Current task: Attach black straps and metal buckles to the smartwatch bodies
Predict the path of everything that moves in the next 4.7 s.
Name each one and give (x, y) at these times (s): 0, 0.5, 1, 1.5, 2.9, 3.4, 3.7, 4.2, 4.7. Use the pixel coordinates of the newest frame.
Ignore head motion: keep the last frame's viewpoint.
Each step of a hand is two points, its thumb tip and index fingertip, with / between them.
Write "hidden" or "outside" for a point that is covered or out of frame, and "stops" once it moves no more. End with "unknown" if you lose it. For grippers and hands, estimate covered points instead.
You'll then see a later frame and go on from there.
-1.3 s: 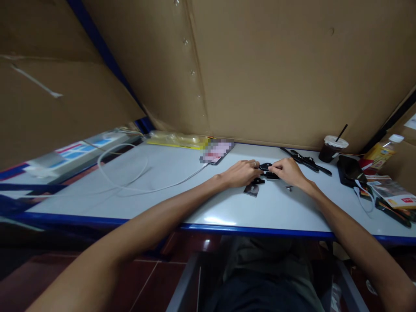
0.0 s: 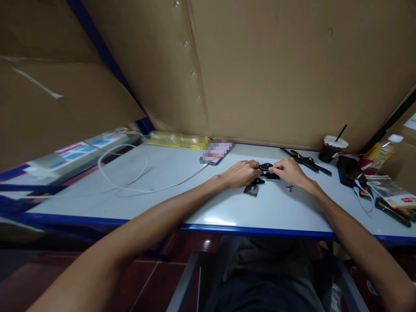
right hand: (271, 169)/(275, 177) (281, 174)/(277, 172) (283, 178)/(273, 175) stops

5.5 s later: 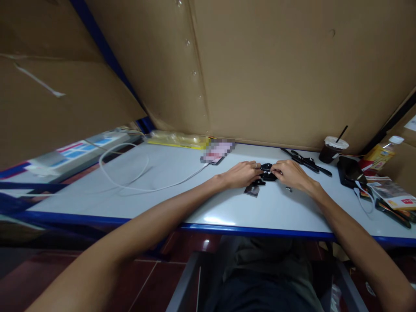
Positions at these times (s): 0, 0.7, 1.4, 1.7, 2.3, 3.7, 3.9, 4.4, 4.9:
right hand: (277, 171)/(272, 176) (274, 173)/(272, 179) (287, 178)/(276, 176) (284, 178)/(274, 176) (282, 174)/(272, 172) (283, 177)/(277, 179) (284, 176)/(277, 180) (278, 172)/(273, 172) (269, 169)/(270, 174)

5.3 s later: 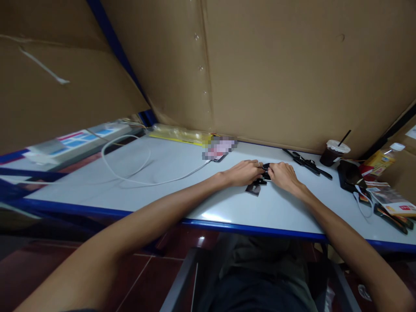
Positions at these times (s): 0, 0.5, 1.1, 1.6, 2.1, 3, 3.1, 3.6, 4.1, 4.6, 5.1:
right hand: (271, 169)/(271, 174) (283, 165)/(286, 173) (273, 169)/(275, 175) (273, 168)/(275, 176) (285, 178)/(278, 179) (285, 177)/(278, 179) (282, 172)/(278, 175) (272, 169)/(274, 173) (270, 172)/(273, 174) (271, 171)/(274, 173) (286, 173)/(285, 175)

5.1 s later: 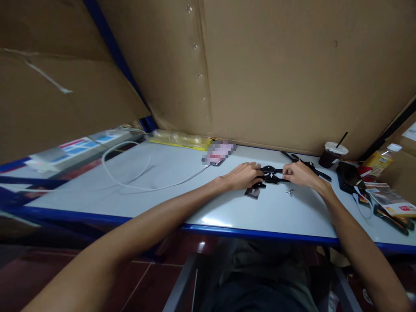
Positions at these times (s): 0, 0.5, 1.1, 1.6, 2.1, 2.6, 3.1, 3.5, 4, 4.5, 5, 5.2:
black watch-shaped assembly with straps: (271, 178) (271, 179) (277, 167) (299, 160) (294, 165) stops
black watch-shaped body with straps: (269, 169) (269, 169) (269, 169) (269, 169) (269, 169) (267, 169) (268, 169) (268, 174) (269, 178) (266, 176) (269, 176) (272, 178)
small black cover plate: (259, 185) (259, 185) (259, 185) (259, 185) (259, 185) (259, 185) (264, 186) (278, 178) (272, 178) stops
square metal buckle plate: (252, 192) (252, 192) (252, 192) (252, 192) (252, 192) (252, 192) (258, 190) (267, 188) (267, 188) (268, 186) (274, 186) (278, 172)
left hand: (261, 179)/(262, 178) (260, 178)/(262, 179) (260, 166)/(266, 155) (255, 165)/(261, 159) (254, 168)/(259, 165) (253, 171)/(259, 168) (253, 171)/(258, 170) (253, 173)/(260, 173) (255, 175)/(263, 177) stops
right hand: (285, 175)/(284, 178) (289, 183)/(281, 182) (291, 175)/(287, 173) (308, 168)/(306, 166) (305, 173)/(299, 171) (266, 177)/(266, 173) (260, 192)/(258, 187) (280, 180)/(273, 177) (275, 175)/(267, 177) (271, 190)/(265, 189) (273, 190)/(273, 185) (278, 173)/(278, 171)

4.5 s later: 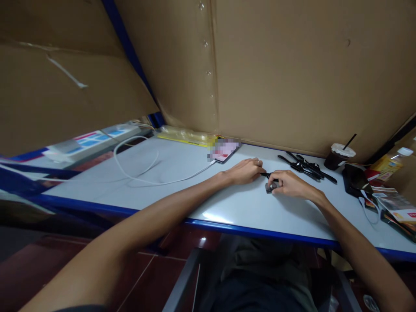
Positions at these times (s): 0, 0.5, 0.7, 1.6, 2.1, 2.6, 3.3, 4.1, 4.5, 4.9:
black watch-shaped body with straps: (271, 176) (273, 176) (276, 178) stops
square metal buckle plate: (272, 185) (278, 187) (282, 172) (278, 174) (279, 178) (278, 177) (278, 179) hidden hidden hidden
small silver screws: (293, 193) (293, 193) (293, 193) (293, 193) (293, 193) (293, 193) (293, 193) (280, 176) stops
right hand: (275, 190)/(269, 188) (277, 190)/(278, 185) (282, 173)/(282, 171) (281, 171)/(280, 171) (281, 175)/(277, 176) (284, 174)/(281, 174) (299, 196)/(297, 197) (285, 176)/(283, 180) (284, 176)/(282, 181) (278, 174)/(279, 177)

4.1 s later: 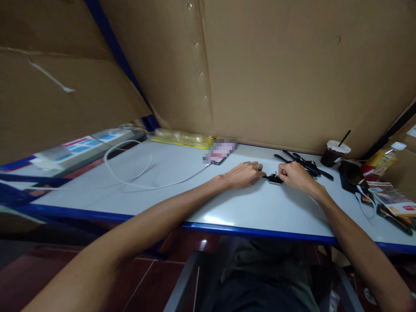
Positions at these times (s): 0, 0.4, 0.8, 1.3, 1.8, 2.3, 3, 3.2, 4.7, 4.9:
right hand: (282, 175)/(280, 179) (281, 175)/(279, 180) (275, 173)/(276, 176) (276, 172)/(272, 174) (277, 171)/(277, 175) stops

